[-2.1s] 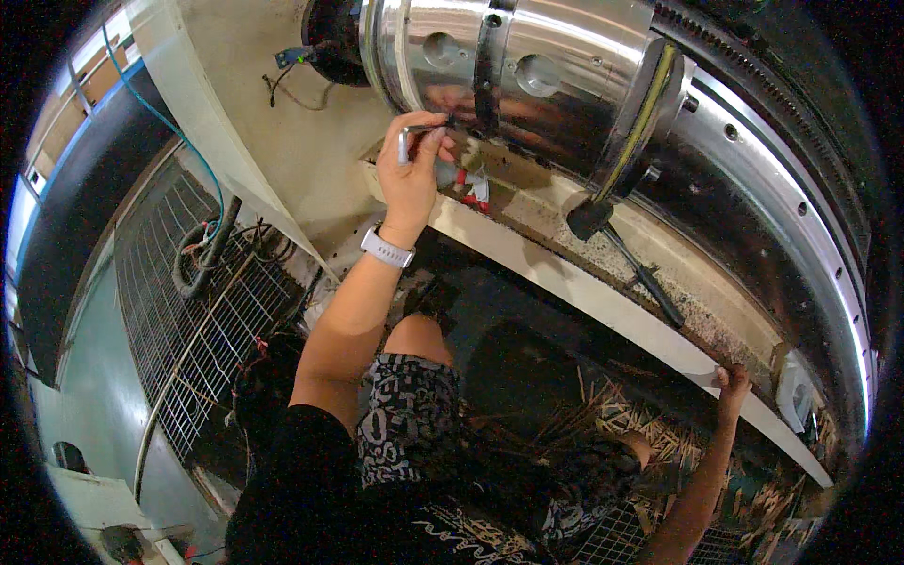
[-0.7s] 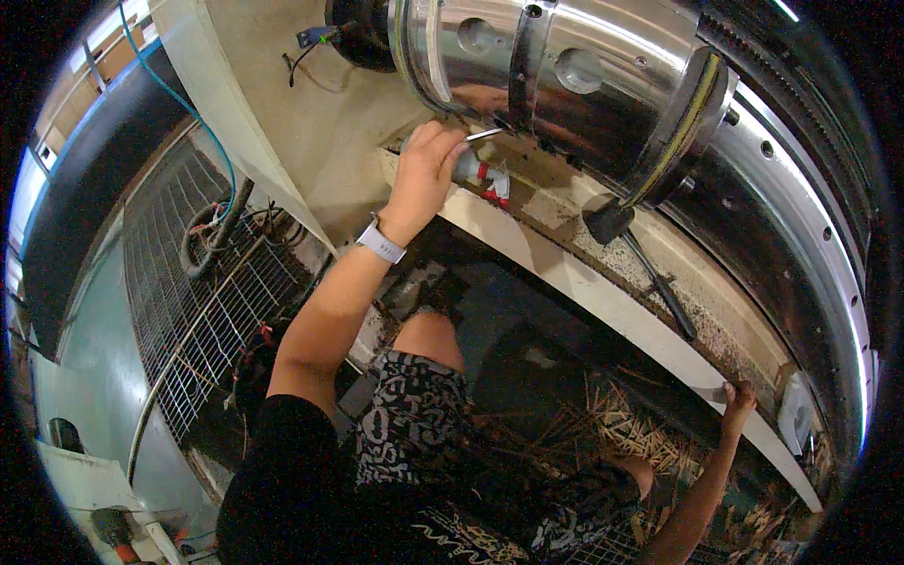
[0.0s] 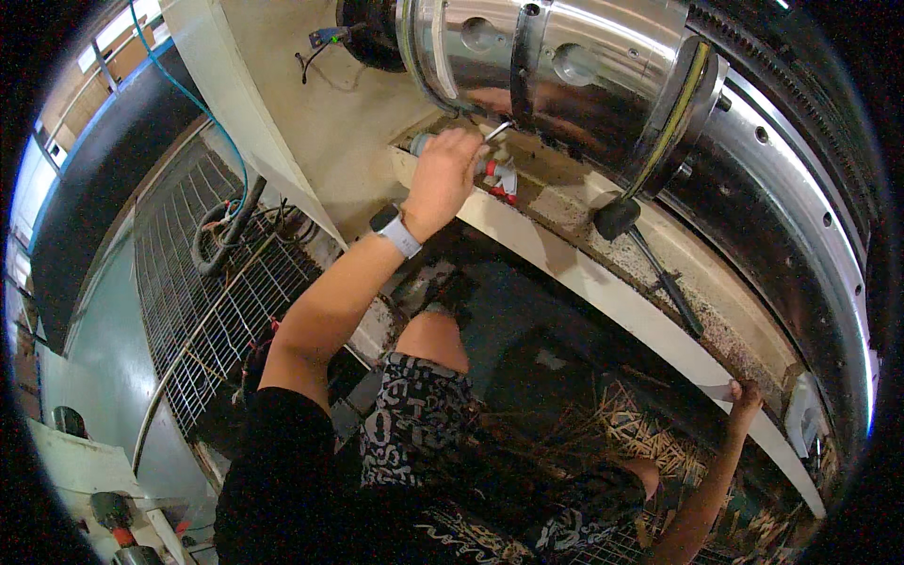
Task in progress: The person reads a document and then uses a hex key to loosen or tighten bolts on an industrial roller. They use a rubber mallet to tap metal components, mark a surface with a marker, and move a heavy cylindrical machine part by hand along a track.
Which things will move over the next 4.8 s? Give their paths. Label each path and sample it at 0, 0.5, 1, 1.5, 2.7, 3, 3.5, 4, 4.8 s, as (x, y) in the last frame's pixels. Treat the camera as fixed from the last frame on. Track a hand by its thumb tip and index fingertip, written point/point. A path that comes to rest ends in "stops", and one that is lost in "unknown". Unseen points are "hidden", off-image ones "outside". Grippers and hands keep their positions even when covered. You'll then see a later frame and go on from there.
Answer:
silver hex key: (494, 133) (485, 126) (485, 130) (489, 134) (465, 122) (503, 166) (513, 160) (464, 134) (486, 138)
left hand: (479, 149)/(479, 141) (465, 142)/(462, 134) (467, 146)/(465, 137) (475, 152)/(467, 150) (472, 126)/(464, 155) (506, 131)/(532, 152) (494, 124)/(497, 129) (458, 136)/(481, 110) (480, 135)/(515, 105)

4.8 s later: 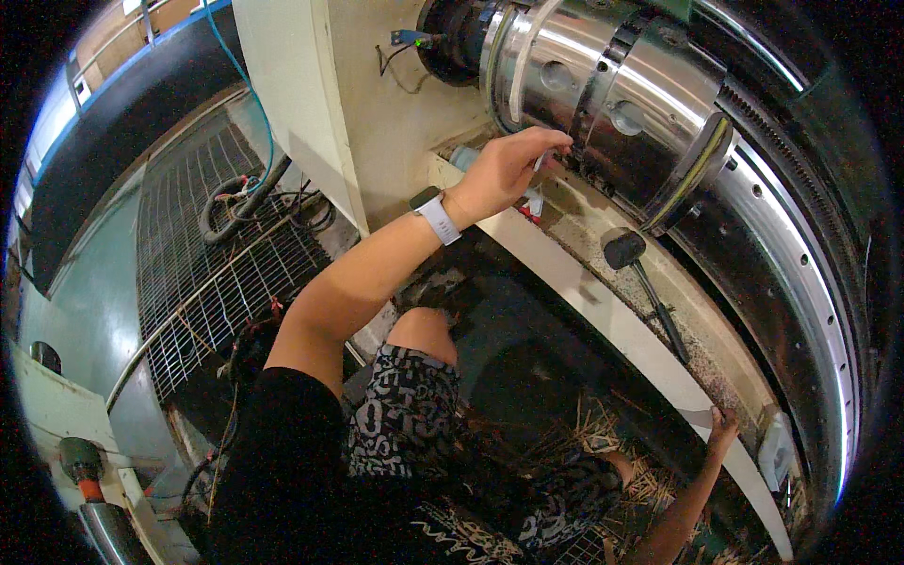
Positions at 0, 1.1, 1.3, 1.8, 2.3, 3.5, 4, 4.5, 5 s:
silver hex key: (540, 160) (537, 133) (529, 125) (516, 133) (523, 147) (512, 128) (529, 139) (539, 130) (445, 288)
left hand: (534, 157)/(570, 138) (554, 151)/(535, 148) (527, 103)/(546, 126) (515, 111)/(536, 135) (507, 137)/(552, 130) (502, 114)/(521, 102) (525, 146)/(545, 126) (552, 118)/(544, 132) (500, 304)/(500, 293)

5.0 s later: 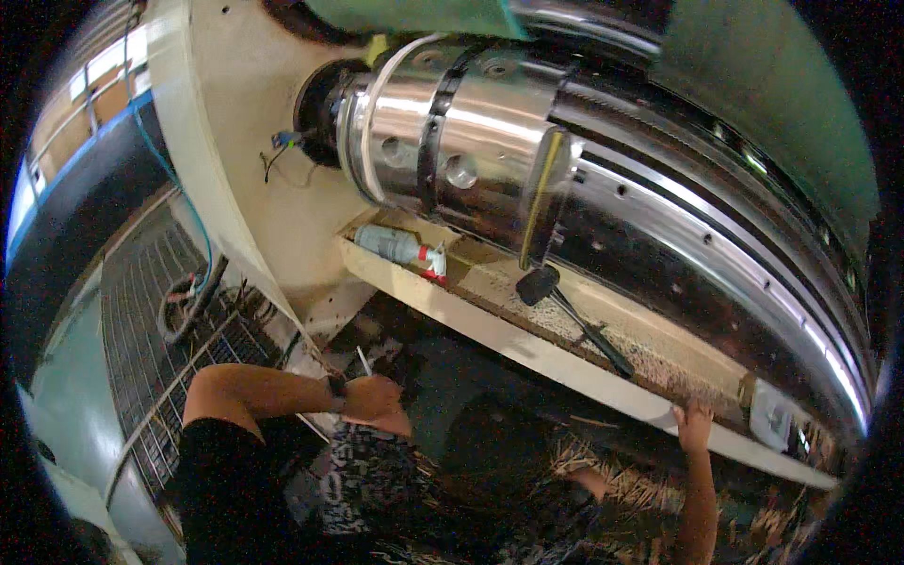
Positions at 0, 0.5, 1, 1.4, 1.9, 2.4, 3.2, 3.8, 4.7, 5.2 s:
silver hex key: (364, 363) (351, 442) (340, 494) (363, 425) (421, 267) (432, 270) hidden hidden (600, 277) hidden
steel collar with yellow band: (497, 167) (497, 167) (497, 167) (497, 167) (496, 166) (513, 177) (819, 375) (826, 355) stops
steel collar with white band: (395, 130) (395, 130) (395, 130) (395, 130) (395, 130) (395, 130) (395, 130) (377, 130) (615, 222) (751, 292)
left hand: (418, 368)/(417, 357) (349, 502)/(366, 501) (372, 536)/(382, 521) (439, 443)/(432, 390) (463, 212)/(446, 183) (475, 204)/(466, 187) (799, 410)/(797, 401) (365, 175)/(343, 148) (587, 267)/(577, 235) (668, 422)/(669, 399)
right hand: (675, 411)/(692, 399) (682, 400)/(686, 390) (603, 432)/(599, 426) (487, 212)/(475, 194) (467, 142)/(459, 136) (476, 146)/(486, 140) (818, 346)/(820, 342) (380, 106)/(375, 93) (638, 208)/(637, 197) (785, 414)/(787, 408)

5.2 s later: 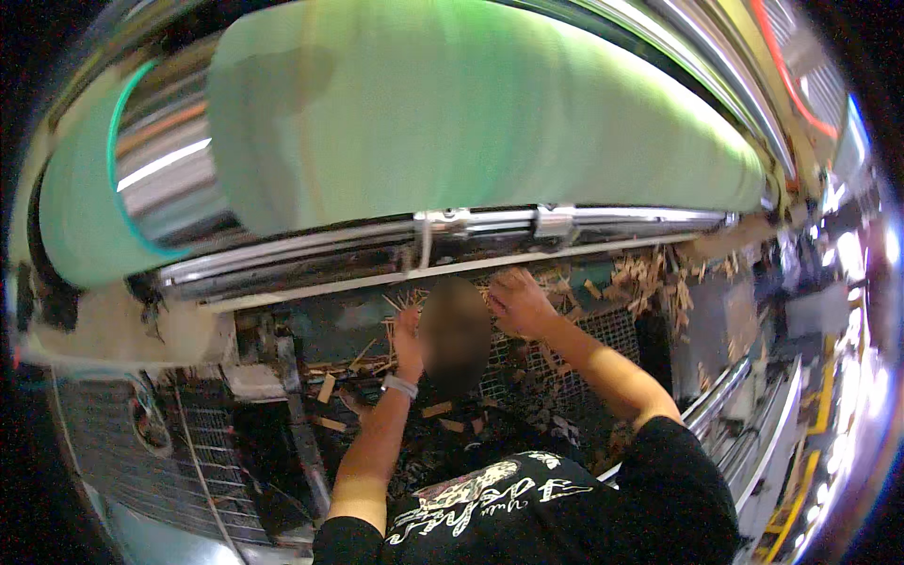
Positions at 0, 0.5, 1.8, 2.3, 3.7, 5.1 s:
silver hex key: hidden hidden (556, 222) (584, 220) (587, 217) (629, 310)
steel collar with yellow band: (554, 222) (554, 222) (586, 223) (610, 221) (613, 221) (617, 228)
left hand: (421, 317)/(417, 303) (543, 309)/(533, 306) (557, 224)/(565, 184) (585, 222)/(594, 188) (587, 223)/(596, 186) (633, 312)/(628, 317)
right hand: (493, 302)/(496, 295) (570, 394)/(568, 397) (548, 236)/(541, 251) (576, 235)/(563, 244) (583, 247)/(566, 247) (618, 332)/(614, 323)

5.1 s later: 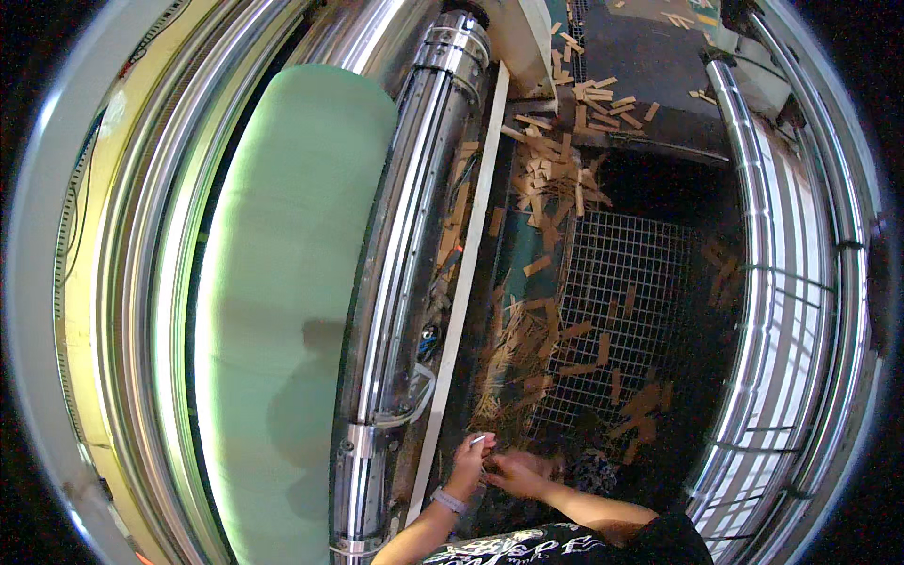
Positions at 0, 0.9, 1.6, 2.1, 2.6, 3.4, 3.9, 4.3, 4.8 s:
silver hex key: (479, 441) (541, 119) (473, 129) (473, 123) (471, 121) (476, 104) stops
left hand: (481, 440)/(492, 436) (461, 138)/(444, 125) (439, 132)/(420, 126) (436, 123)/(422, 120) stops
right hand: (486, 477)/(484, 462) (544, 130)/(546, 131) (486, 134)/(484, 137) (476, 124)/(473, 129) (473, 121)/(469, 127) (484, 98)/(492, 101) (490, 111)/(491, 118) (476, 114)/(476, 122) (481, 115)/(483, 123)

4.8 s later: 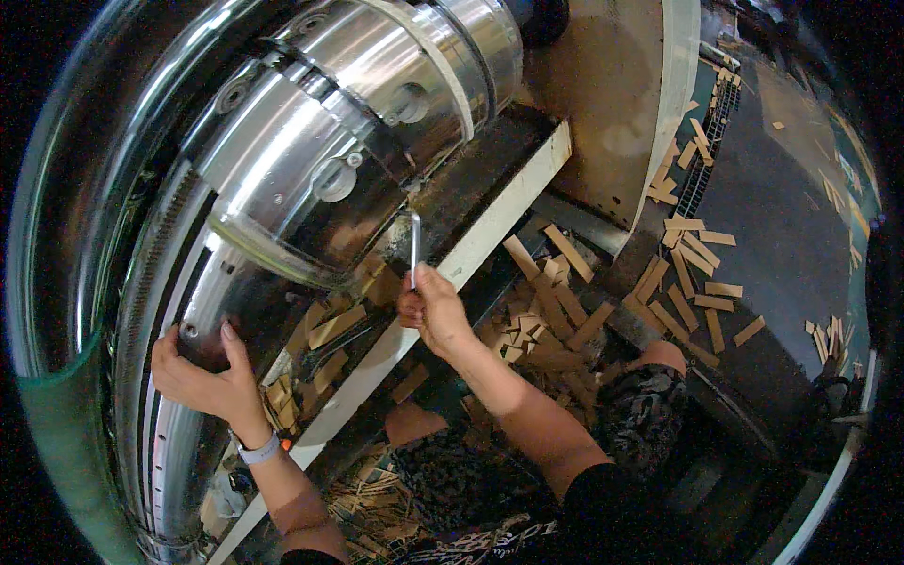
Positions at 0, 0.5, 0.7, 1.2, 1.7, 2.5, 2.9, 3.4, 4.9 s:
silver hex key: (415, 249) (410, 253) (403, 255) (407, 245) (401, 244) (382, 254) (364, 273) (383, 261) (417, 245)
right hand: (419, 266)/(412, 288) (418, 284)/(416, 289) (407, 281)/(407, 289) (405, 273)/(400, 288) (395, 267)/(388, 286) (377, 268)/(348, 276) (372, 270)/(332, 274) (377, 281)/(357, 316) (432, 275)/(443, 283)

